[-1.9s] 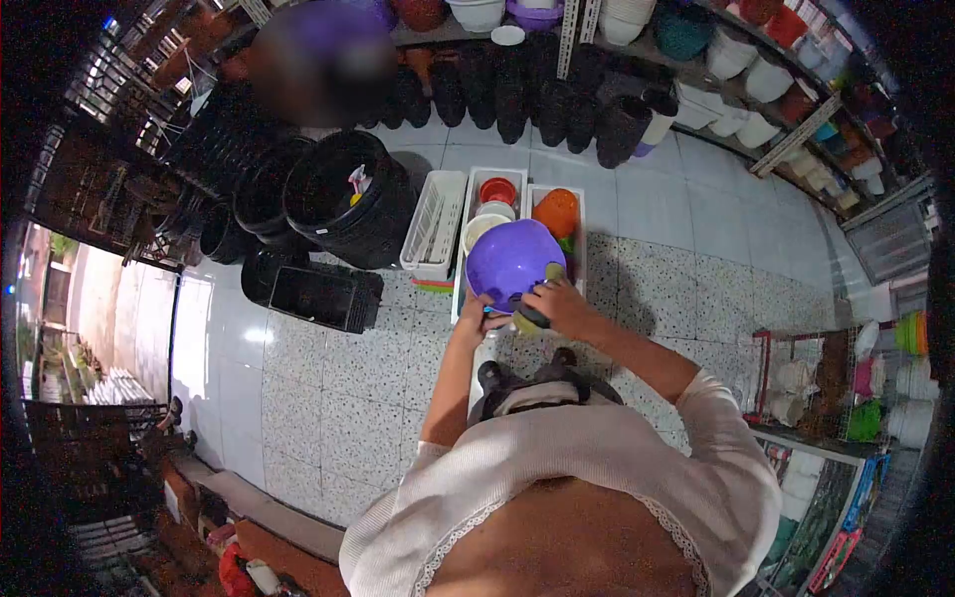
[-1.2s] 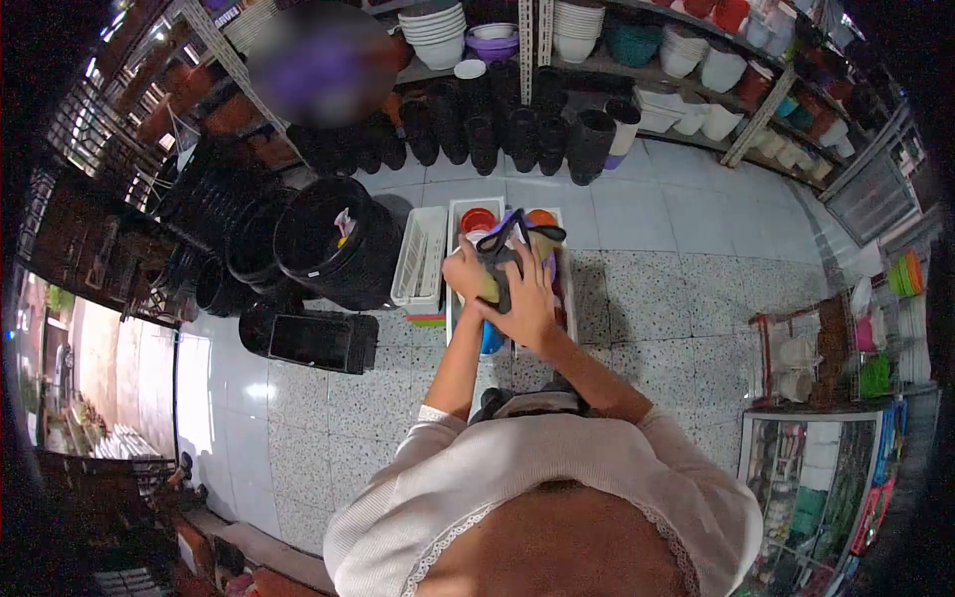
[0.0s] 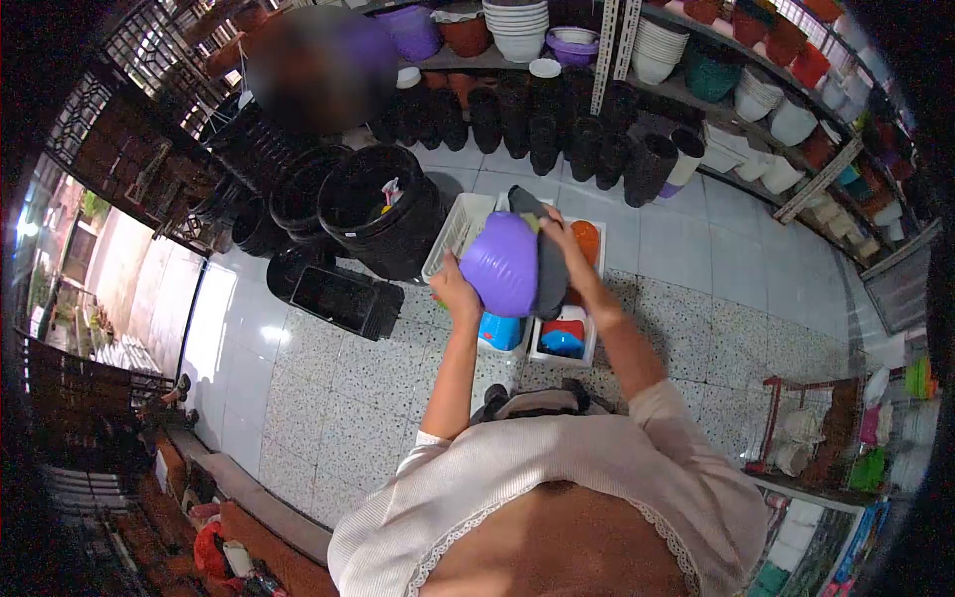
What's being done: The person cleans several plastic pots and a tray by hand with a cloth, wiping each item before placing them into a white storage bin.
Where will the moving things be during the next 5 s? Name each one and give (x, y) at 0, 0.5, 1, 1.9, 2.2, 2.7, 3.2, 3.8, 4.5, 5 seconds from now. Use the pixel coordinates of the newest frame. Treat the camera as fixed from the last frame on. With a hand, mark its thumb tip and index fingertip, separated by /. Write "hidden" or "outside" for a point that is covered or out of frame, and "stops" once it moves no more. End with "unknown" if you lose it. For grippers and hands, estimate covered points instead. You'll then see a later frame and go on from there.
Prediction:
purple plastic pot: (501, 263) (490, 269) (466, 250) (541, 348) (513, 358) (502, 335) (503, 337) (499, 318) (492, 330) (492, 330)
gray and olive cloth: (543, 257) (517, 262) (509, 253) (523, 303) (554, 305) (566, 364) (539, 357) (512, 341) (541, 347) (607, 342)
left hand: (446, 249)/(464, 277) (453, 233)/(467, 261) (427, 265)/(446, 257) (489, 308)/(501, 312) (469, 331)/(478, 350) (466, 310)/(470, 328) (465, 313)/(467, 322) (501, 325)/(485, 298) (480, 345)/(465, 336) (538, 321)/(536, 317)
right hand: (544, 223)/(538, 207) (506, 233)/(509, 211) (479, 272)/(496, 237) (500, 271)/(508, 274) (581, 280)/(564, 284) (570, 361)/(561, 359) (543, 351)/(538, 349) (530, 327)/(521, 335) (566, 341)/(548, 334) (603, 332)/(604, 348)

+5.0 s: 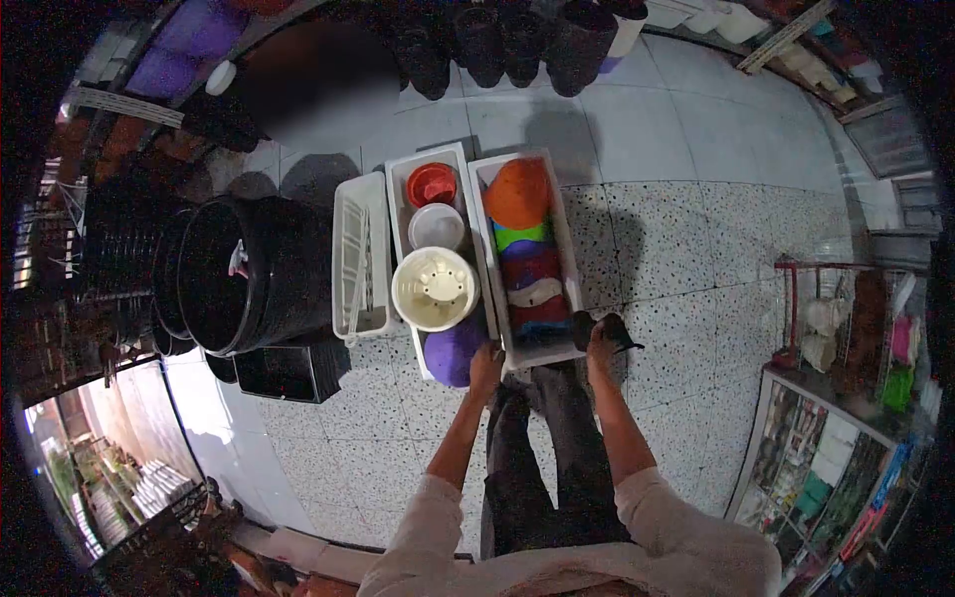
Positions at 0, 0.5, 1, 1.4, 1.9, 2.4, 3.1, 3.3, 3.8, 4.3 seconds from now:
gray and olive cloth: (601, 331) (611, 280) (611, 278) (671, 195) (417, 552) (375, 560) (376, 556) (380, 525) (408, 514) outside
orange plastic pot: (518, 194) (518, 194) (525, 179) (561, 243) (386, 410) (406, 553) (391, 568) (400, 558) (376, 547) (332, 580)
left hand: (502, 352)/(499, 343) (506, 219)/(505, 218) (510, 190)/(512, 193) (525, 241)/(534, 255) (391, 470)/(399, 455) (345, 564)/(355, 549) (341, 592)/(348, 586) outside/(353, 595) outside/(340, 591) (315, 596)/(324, 586)
right hand: (593, 324)/(599, 333) (638, 280)/(635, 290) (631, 270)/(629, 281) (673, 219)/(663, 222) (456, 579)/(431, 564) (344, 555)/(329, 534) (334, 550)/(328, 527) (342, 527)/(330, 510) (374, 516)/(366, 494) outside

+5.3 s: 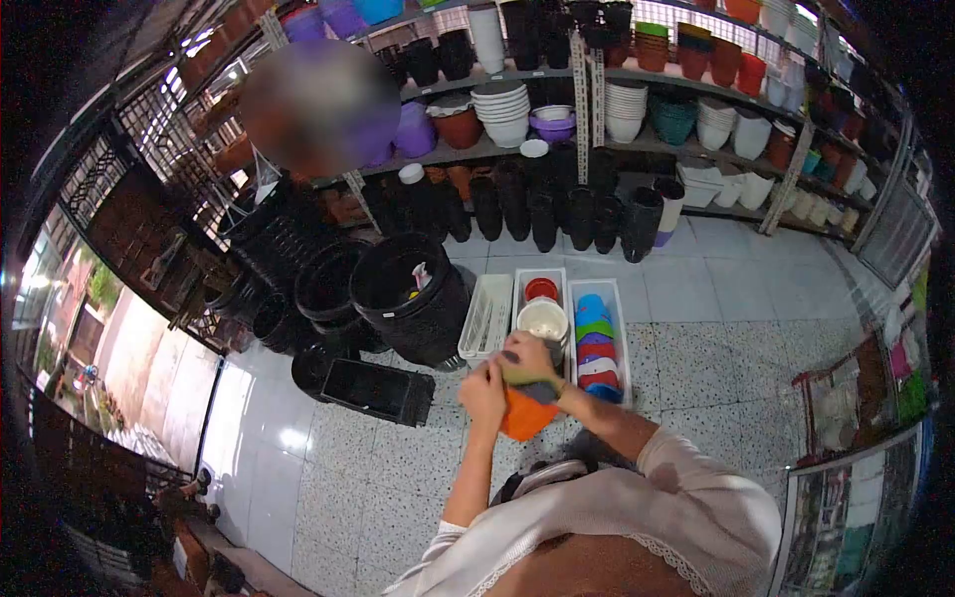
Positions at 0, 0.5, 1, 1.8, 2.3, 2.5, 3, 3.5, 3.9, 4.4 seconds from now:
gray and olive cloth: (533, 375) (553, 367) (552, 356) (572, 358) (547, 398) (562, 392) (610, 384) (650, 388) (663, 357) (654, 338)
orange plastic pot: (524, 409) (519, 390) (520, 383) (527, 386) (508, 353) (514, 365) (499, 411) (546, 389) (601, 342) (550, 266)
left hand: (493, 358)/(488, 369) (461, 365)/(477, 387) (452, 363)/(470, 389) (455, 368)/(472, 393) (446, 359)/(472, 367) (466, 365)/(482, 379) (461, 396)/(472, 407) (527, 380)/(535, 388) (582, 340)/(588, 346) (540, 267)/(543, 270)
right hand: (501, 354)/(509, 354) (527, 357)/(529, 346) (537, 347)/(519, 347) (564, 353)/(548, 354) (541, 365)/(548, 360) (556, 363)/(549, 362) (627, 353)/(607, 354) (664, 363)/(644, 363) (669, 336)/(650, 339) (658, 321)/(643, 328)

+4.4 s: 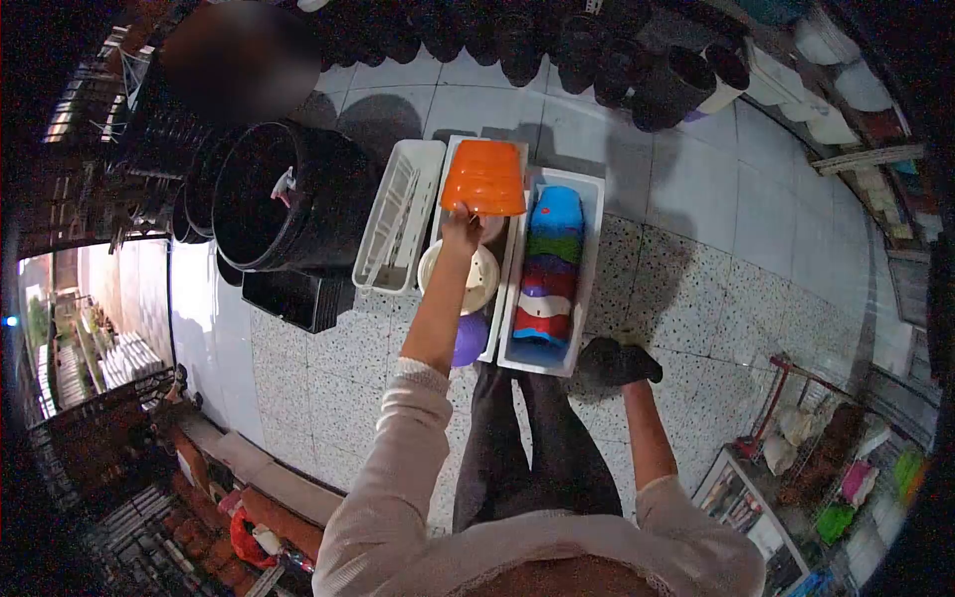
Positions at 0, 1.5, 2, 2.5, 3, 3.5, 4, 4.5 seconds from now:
gray and olive cloth: (615, 363) (568, 367) (591, 388) (597, 381) (601, 382) (574, 366) (592, 373) (558, 354)
blue plastic pot: (539, 337) (539, 337) (539, 337) (539, 341) (539, 348) (530, 349) (530, 359) (533, 396)
left hand: (457, 196)/(465, 195) (555, 248)/(548, 238) (525, 328)/(531, 327) (526, 336)/(527, 337) (527, 348)/(540, 351) (535, 341)/(534, 344) (512, 364)/(518, 364) (496, 399)/(503, 409)
right hand: (634, 333)/(607, 337) (578, 348)/(562, 344) (586, 377)/(580, 376) (582, 372)/(580, 366) (586, 370)/(585, 361) (562, 356)/(566, 344) (575, 366)/(579, 345) (526, 350)/(511, 320)

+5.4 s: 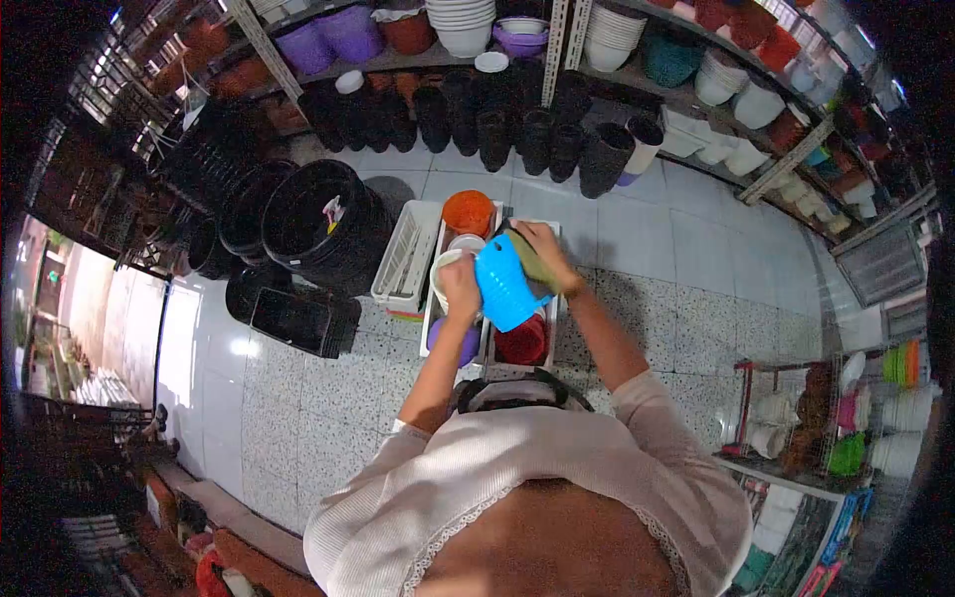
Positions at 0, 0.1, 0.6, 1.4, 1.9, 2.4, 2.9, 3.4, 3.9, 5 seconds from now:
gray and olive cloth: (533, 260) (526, 254) (520, 259) (472, 266) (499, 291) (495, 275) (456, 292) (492, 296) (479, 293) (470, 365)
blue plastic pot: (509, 284) (500, 280) (466, 287) (441, 271) (454, 296) (444, 309) (420, 318) (424, 327) (424, 338) (419, 331)
left hand: (469, 249)/(470, 272) (457, 247)/(462, 268) (401, 249)/(420, 275) (414, 247)/(425, 266) (408, 260)/(420, 286) (389, 272)/(398, 301) (391, 276)/(400, 305) (373, 287)/(393, 308) (389, 294)/(402, 325) (354, 336)/(377, 353)
right hand: (511, 226)/(510, 232) (504, 223)/(510, 236) (495, 231)/(487, 242) (451, 281)/(488, 249) (473, 281)/(479, 263) (474, 268)/(475, 251) (437, 276)/(440, 251) (470, 279)/(472, 263) (448, 287)/(450, 276) (464, 335)/(464, 330)

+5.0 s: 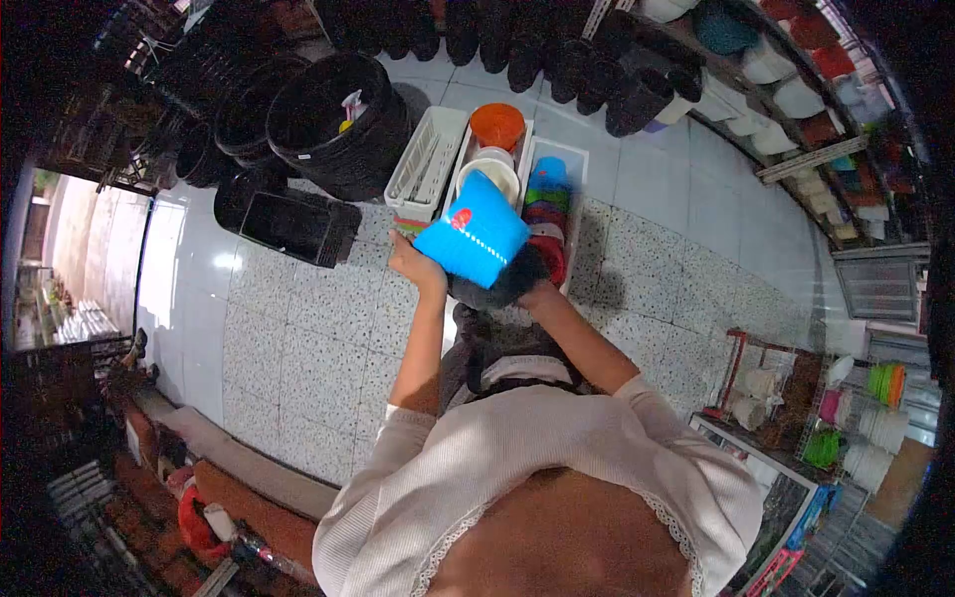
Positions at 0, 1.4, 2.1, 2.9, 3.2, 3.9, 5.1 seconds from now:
gray and olive cloth: (507, 281) (561, 272) (568, 269) (598, 292) (589, 294) (588, 269) (652, 180)
blue plastic pot: (475, 233) (528, 279) (535, 270) (516, 233) (494, 174) stops
red plastic pot: (549, 261) (539, 254) (542, 252) (578, 268) (572, 270) (561, 245) (641, 234)
left hand: (393, 231)/(418, 255) (516, 281)/(520, 286) (519, 275)/(523, 278) (518, 247)/(516, 251) (526, 188)/(520, 190) (567, 241)/(546, 218) (619, 194)/(607, 227)
right hand: (507, 247)/(504, 242) (561, 268)/(569, 266) (567, 265)/(577, 265) (605, 279)/(607, 285) (596, 285)/(604, 288) (596, 257)/(601, 264) (655, 196)/(652, 178)

